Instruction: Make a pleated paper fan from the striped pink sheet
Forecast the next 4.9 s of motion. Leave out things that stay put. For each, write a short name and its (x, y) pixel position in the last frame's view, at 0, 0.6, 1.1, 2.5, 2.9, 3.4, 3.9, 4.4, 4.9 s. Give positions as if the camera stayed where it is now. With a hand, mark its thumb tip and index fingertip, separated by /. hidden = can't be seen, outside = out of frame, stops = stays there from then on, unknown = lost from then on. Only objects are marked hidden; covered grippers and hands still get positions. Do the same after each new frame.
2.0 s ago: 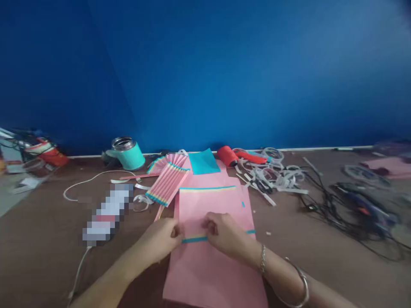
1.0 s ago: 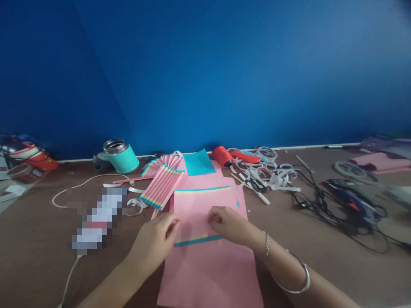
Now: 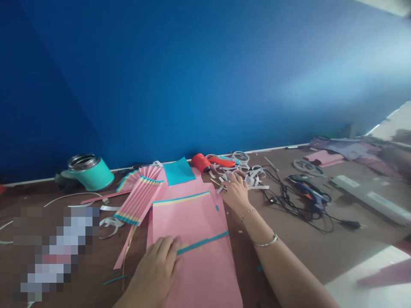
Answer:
pink sheet with blue and yellow stripes: (186, 225) (173, 214) (173, 215) (169, 212) stops
left hand: (174, 257)/(184, 241) (162, 245)/(172, 230) (165, 250)/(175, 243) (165, 248)/(175, 239) (167, 247)/(175, 240) (168, 245)/(175, 240) (168, 245)/(178, 231) stops
right hand: (226, 189)/(223, 187) (222, 186)/(219, 188) (221, 184)/(219, 186) (191, 221)/(185, 228) (193, 222)/(185, 217) (191, 223)/(184, 217) (192, 222)/(184, 217) (194, 221)/(187, 214) (198, 218)/(193, 212)

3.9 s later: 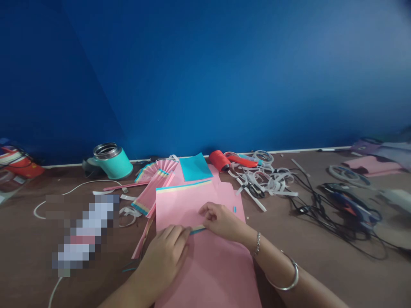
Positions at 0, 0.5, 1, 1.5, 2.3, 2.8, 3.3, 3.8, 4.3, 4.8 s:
left hand: (183, 243)/(193, 231) (185, 245)/(194, 232) (183, 246)/(193, 231) (182, 245)/(193, 232) (184, 245)/(192, 231) (184, 244)/(192, 233) (184, 244)/(194, 233) (180, 240)/(190, 231) (210, 218)/(207, 213) (218, 202)/(215, 215)
right hand: (207, 223)/(200, 216) (210, 222)/(203, 214) (215, 220)/(209, 212) (219, 220)/(212, 212) (217, 219)/(224, 204) (223, 200)/(227, 196) (228, 175)/(221, 171) (220, 170)/(221, 168) (216, 210)/(211, 193) (224, 204)/(217, 198)

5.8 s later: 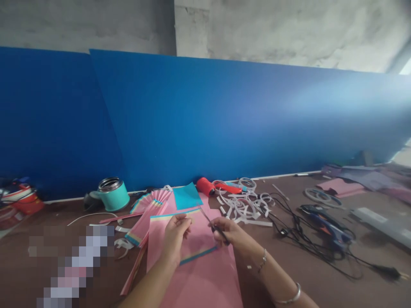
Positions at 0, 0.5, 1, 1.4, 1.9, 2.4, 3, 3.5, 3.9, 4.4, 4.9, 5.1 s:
black-handled scissors: (215, 228) (206, 236) (207, 237) (207, 237) (207, 237) (207, 237) (207, 237) (207, 237) (206, 237) (227, 212) (226, 220) (226, 217)
short yellow paper strip: (188, 217) (184, 217) (185, 216) (185, 216) (185, 216) (185, 216) (185, 216) (185, 216) (184, 216) (191, 221) (194, 225) (200, 229)
left hand: (191, 219)/(186, 217) (187, 220)/(181, 213) (188, 219)/(181, 213) (188, 219)/(181, 213) (189, 218)/(182, 213) (189, 218)/(181, 213) (190, 218)/(182, 213) (190, 218)/(182, 213) (190, 219)/(182, 213) (195, 222)/(193, 219) (200, 226)/(198, 228) (206, 233)/(203, 221)
right hand: (211, 235)/(209, 228) (205, 247)/(203, 241) (204, 246)/(203, 241) (205, 246)/(204, 241) (205, 246)/(204, 241) (205, 247)/(204, 241) (205, 249)/(204, 242) (205, 249)/(204, 241) (204, 248)/(204, 241) (231, 221)/(229, 218) (230, 223)/(227, 217) (215, 227)/(210, 221)

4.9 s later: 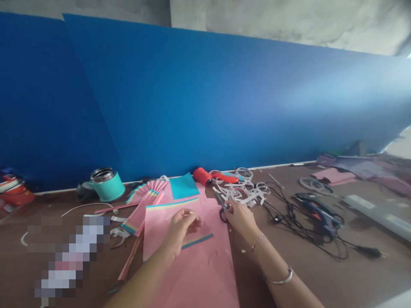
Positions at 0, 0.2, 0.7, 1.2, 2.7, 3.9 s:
short yellow paper strip: (191, 214) (196, 217) (204, 222) (205, 227) (206, 235) (206, 236)
left hand: (197, 214)/(194, 217) (203, 222)/(200, 210) (197, 227)/(202, 213) (200, 232)/(203, 227) (203, 237)/(203, 234) (196, 238)/(201, 236)
right hand: (226, 211)/(224, 205) (211, 215)/(207, 210) (211, 221)/(213, 226) (213, 230)/(212, 228) (217, 235)/(208, 226) (217, 235)/(206, 223)

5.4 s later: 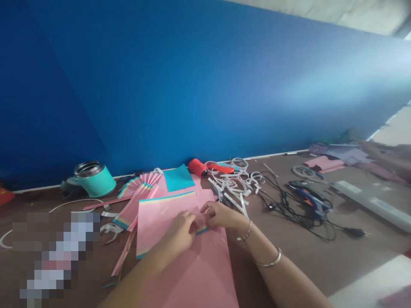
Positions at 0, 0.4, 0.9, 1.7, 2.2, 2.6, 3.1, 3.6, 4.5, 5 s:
pink sheet with blue and yellow stripes: (169, 221) (169, 221) (169, 221) (169, 221) (169, 221) (169, 221) (165, 224) (158, 230) stops
black-handled scissors: (218, 197) (218, 197) (218, 197) (218, 197) (218, 197) (218, 197) (221, 203) (218, 217) (217, 225) (215, 226)
left hand: (190, 228)/(197, 230) (192, 230)/(200, 232) (191, 234)/(206, 230) (193, 239)/(199, 241) (197, 238)/(200, 237) (196, 239)/(204, 232) (193, 229)/(198, 231) (191, 227)/(197, 227) (191, 224)/(196, 226) (192, 223)/(196, 228)
right hand: (212, 226)/(203, 215) (211, 226)/(202, 215) (212, 226)/(203, 215) (212, 227)/(203, 216) (211, 225)/(207, 221) (227, 201)/(224, 201) (221, 204)/(218, 196) (216, 226)/(217, 223) (213, 230)/(224, 237) (213, 235)/(220, 236)

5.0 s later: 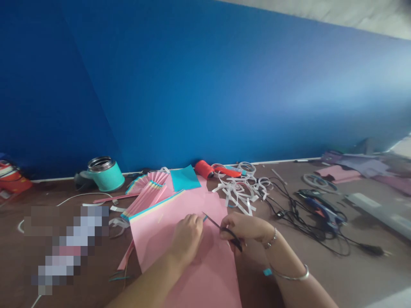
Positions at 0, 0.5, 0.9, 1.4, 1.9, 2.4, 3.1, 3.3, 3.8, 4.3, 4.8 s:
pink sheet with blue and yellow stripes: (162, 228) (162, 229) (163, 229) (163, 229) (162, 229) (162, 228) (191, 212) (185, 209) (193, 203) (189, 211) (188, 213)
black-handled scissors: (225, 230) (225, 231) (226, 231) (226, 232) (226, 232) (227, 220) (229, 208) stops
left hand: (198, 225)/(201, 230) (199, 225)/(202, 229) (198, 226)/(201, 230) (197, 227)/(201, 229) (197, 227)/(201, 230) (198, 226)/(201, 231) (196, 206)/(197, 214) (193, 194)/(193, 200) (176, 187)/(179, 189) (169, 244)/(180, 225) (167, 244)/(174, 241)
right hand: (219, 239)/(226, 241) (219, 240)/(226, 242) (220, 241)/(225, 243) (221, 242)/(225, 246) (221, 243)/(225, 244) (221, 227)/(225, 228) (231, 210)/(231, 209) (226, 196)/(223, 183) (217, 192)/(212, 191) (215, 236)/(196, 226) (219, 237)/(205, 231)

